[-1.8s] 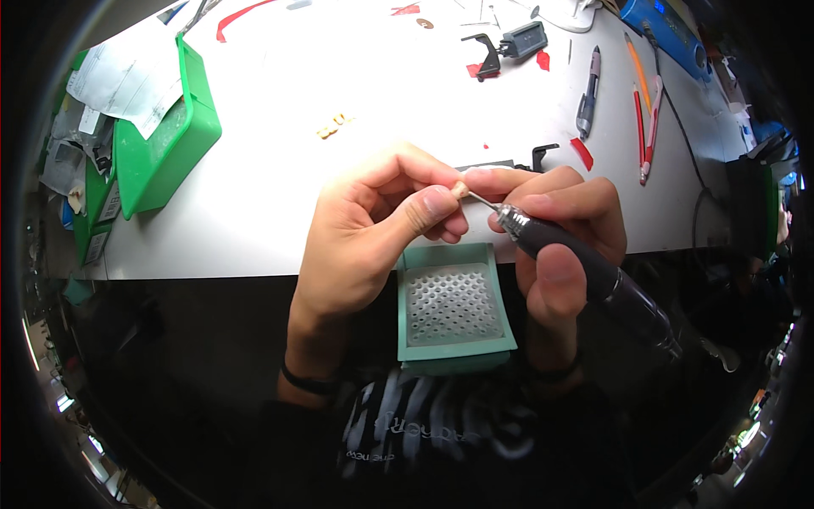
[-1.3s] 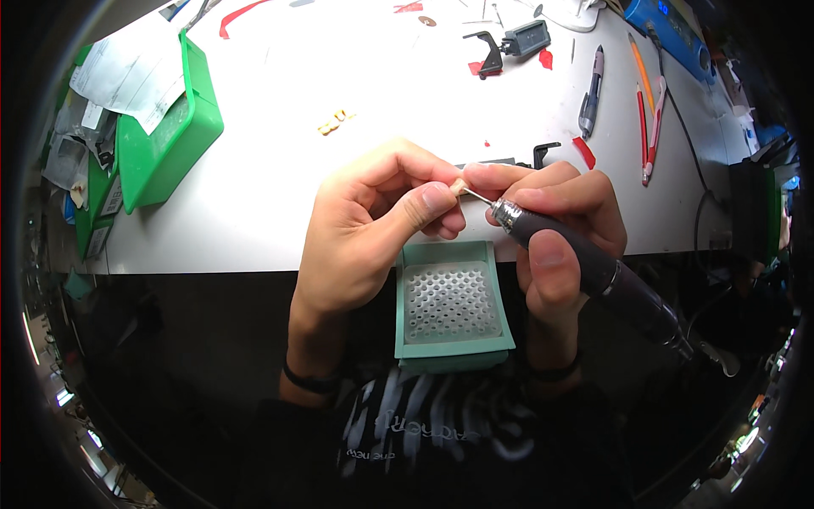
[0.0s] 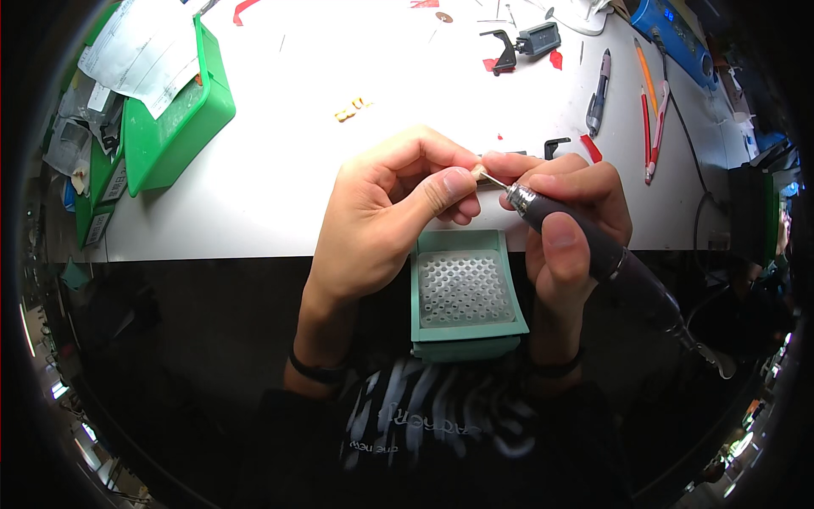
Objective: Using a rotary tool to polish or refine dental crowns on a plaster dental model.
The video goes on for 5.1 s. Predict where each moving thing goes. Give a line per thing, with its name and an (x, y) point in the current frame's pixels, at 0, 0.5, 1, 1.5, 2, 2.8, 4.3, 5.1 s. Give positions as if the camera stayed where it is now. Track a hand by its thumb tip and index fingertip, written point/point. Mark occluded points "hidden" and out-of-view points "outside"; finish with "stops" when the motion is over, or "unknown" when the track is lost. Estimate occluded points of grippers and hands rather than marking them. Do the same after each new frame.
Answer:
dark rotary handpiece: (598, 249) (597, 253) (600, 252) (600, 253) (601, 252) (603, 256) (696, 242) (694, 224)
small ivory dental crown: (478, 172) (477, 171) (477, 172) (476, 172) (476, 172) (472, 173) (488, 158) (493, 162)
right hand: (545, 221)/(545, 181) (543, 220)/(543, 183) (543, 218)/(546, 183) (544, 217)/(546, 185) (549, 214)/(547, 184) (540, 218)/(540, 185) (709, 206)/(701, 219) (706, 188)/(696, 183)

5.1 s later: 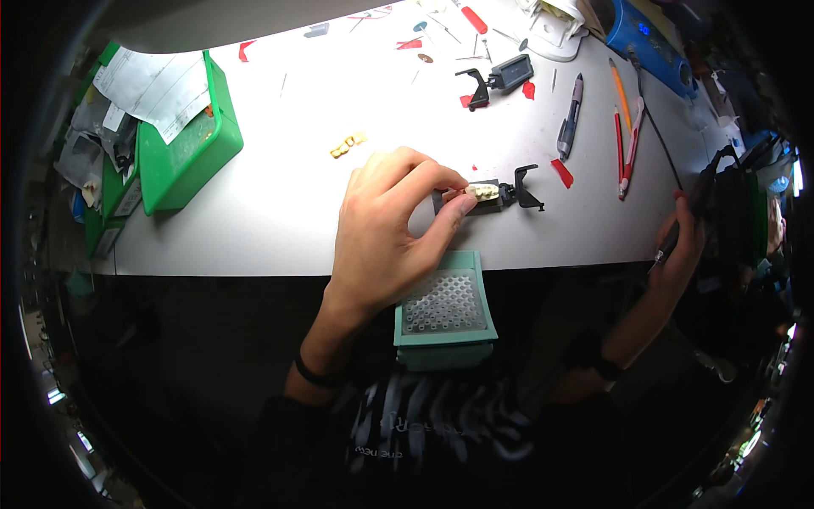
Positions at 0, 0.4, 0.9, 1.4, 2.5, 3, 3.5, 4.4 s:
dark rotary handpiece: (674, 233) (675, 229) (672, 181) (669, 190) stops
articulator half with red-marked plaster teeth model: (483, 195) (480, 196) (474, 197) (453, 187) (445, 191) (445, 201) (447, 187) (455, 196)
left hand: (459, 200)/(453, 189) (465, 206)/(462, 188) (457, 213)/(462, 168) (443, 197)/(419, 135) (440, 207)/(434, 163) (440, 214)/(442, 179) (423, 199)/(426, 138) (432, 203)/(460, 156)
right hand: (684, 197)/(675, 193) (684, 196)/(675, 192) (663, 182)/(675, 179) (453, 220)/(453, 171) (471, 190)/(471, 167) (464, 200)/(466, 183) (469, 198)/(479, 150) (459, 210)/(478, 181)

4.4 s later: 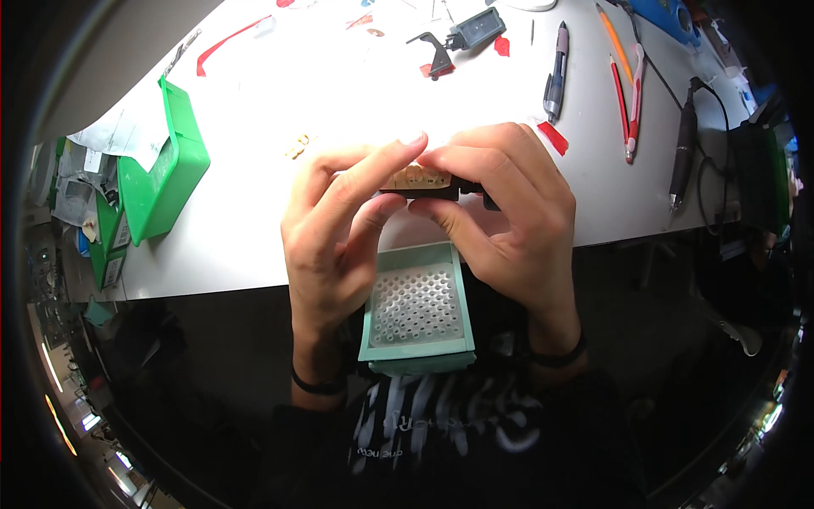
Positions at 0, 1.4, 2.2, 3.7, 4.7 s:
small ivory dental crown: hidden hidden (418, 193) (512, 162) (404, 172)
articulator half with red-marked plaster teeth model: (420, 183) (417, 184) (432, 198) (396, 185) (419, 181)
left hand: (399, 193)/(414, 136) (397, 197)/(398, 147) (412, 203)/(403, 174) (360, 170)/(370, 148) (394, 194)/(387, 166)
right hand: (431, 197)/(440, 162) (429, 206)/(442, 163) (436, 198)/(446, 187) (494, 182)/(518, 145) (431, 188)/(432, 171)

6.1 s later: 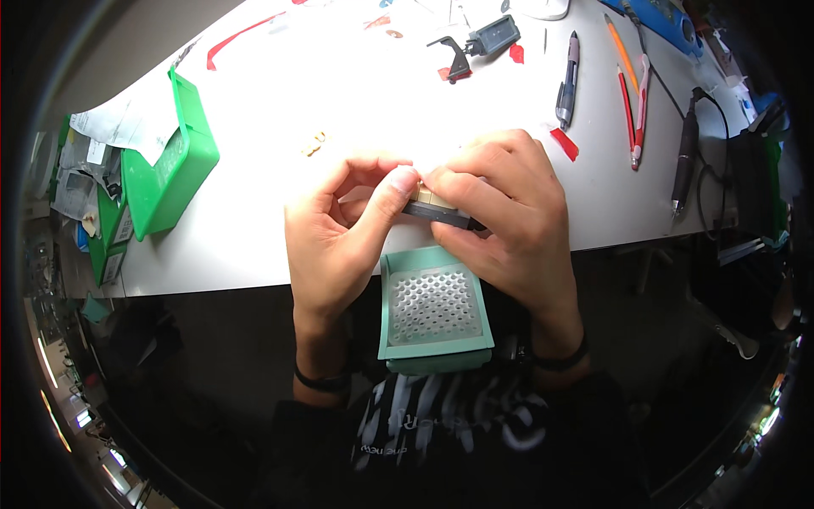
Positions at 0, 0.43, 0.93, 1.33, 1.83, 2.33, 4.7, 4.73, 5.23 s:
articulator half with red-marked plaster teeth model: (435, 204) (434, 185) (421, 175) (420, 176) (425, 178) (426, 185) (371, 165) (374, 167) (391, 177)
articulator half with opposing plaster teeth model: (491, 37) (491, 37) (491, 37) (491, 37) (491, 37) (491, 37) (545, 42) (546, 51) (538, 84)
left hand: (403, 176)/(400, 159) (431, 209)/(413, 139) (418, 204)/(399, 143) (422, 202)/(408, 129) (428, 207)/(402, 110) (433, 205)/(405, 123) (374, 170)/(377, 131) (376, 169)/(382, 134) (402, 179)/(403, 155)
right hand: (442, 218)/(437, 186) (447, 204)/(447, 164) (446, 196)/(443, 147) (447, 198)/(443, 154) (465, 185)/(449, 138) (474, 182)/(458, 152) (511, 84)/(505, 67) (521, 91)/(511, 69) (492, 135)/(494, 127)

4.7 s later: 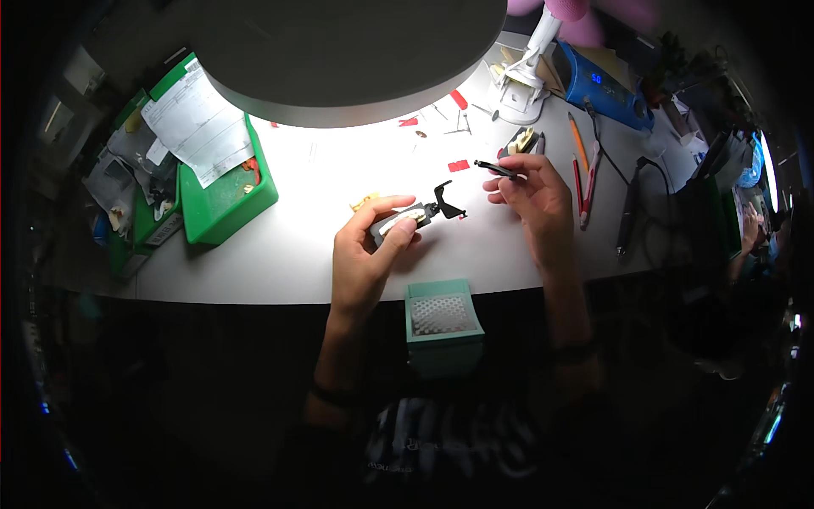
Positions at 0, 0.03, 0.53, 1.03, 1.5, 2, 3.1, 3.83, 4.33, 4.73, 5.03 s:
articulator half with red-marked plaster teeth model: (406, 221) (408, 223) (417, 231) (408, 230) (417, 223) (430, 232) (435, 220) (425, 215) (420, 228) (419, 231) (422, 234)
articulator half with opposing plaster teeth model: (519, 146) (519, 153) (512, 174) (500, 184) (492, 180) (515, 201) (508, 191) (498, 179) (445, 183) (428, 203) (429, 202)
left hand: (409, 224)/(411, 200) (410, 224)/(414, 203) (425, 232)/(425, 218) (420, 229)/(419, 218) (426, 226)/(428, 209) (442, 243)/(442, 219) (440, 230)/(443, 206) (441, 225)/(437, 209) (435, 226)/(425, 204) (432, 235)/(398, 177) (432, 237)/(395, 174)
right hand: (496, 175)/(493, 164) (501, 179)/(496, 166) (483, 208)/(484, 203) (473, 215)/(478, 206) (472, 210)/(476, 200) (502, 207)/(512, 167) (490, 198)/(491, 189) (475, 203)/(483, 168) (466, 211)/(465, 168) (447, 247)/(458, 188) (446, 256)/(462, 184)

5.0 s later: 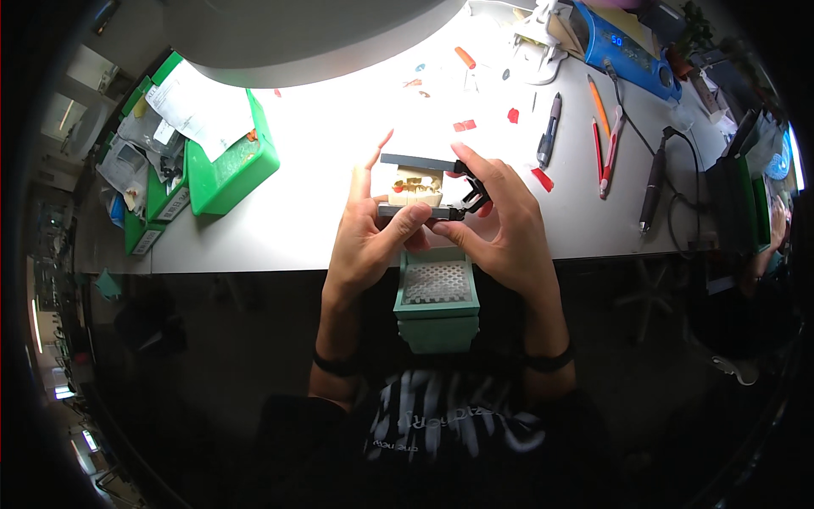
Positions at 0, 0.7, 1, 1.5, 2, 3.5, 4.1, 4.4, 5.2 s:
articulator half with red-marked plaster teeth model: (417, 202) (416, 206) (416, 210) (414, 197) (424, 207) (406, 205) (425, 205) (428, 199) (434, 197)
articulator half with opposing plaster teeth model: (421, 167) (421, 170) (431, 159) (493, 116) (501, 125) (483, 119) (535, 200) (528, 201) (528, 201)
red articulating paper strip: (543, 179) (543, 179) (543, 179) (543, 179) (543, 179) (543, 179) (543, 179) (543, 179) (556, 168)
left hand: (427, 205)/(390, 139) (426, 207)/(383, 144) (427, 207)/(386, 147) (416, 202)/(402, 168) (425, 215)/(410, 194) (418, 209)/(400, 189) (430, 218)/(429, 190) (432, 217)/(428, 191) (428, 199)/(426, 179)
right hand: (445, 226)/(459, 146) (445, 234)/(455, 149) (448, 230)/(466, 146) (444, 216)/(527, 117) (446, 219)/(476, 146) (439, 217)/(469, 141) (517, 233)/(519, 208) (565, 193)/(572, 187) (556, 178)/(568, 173)

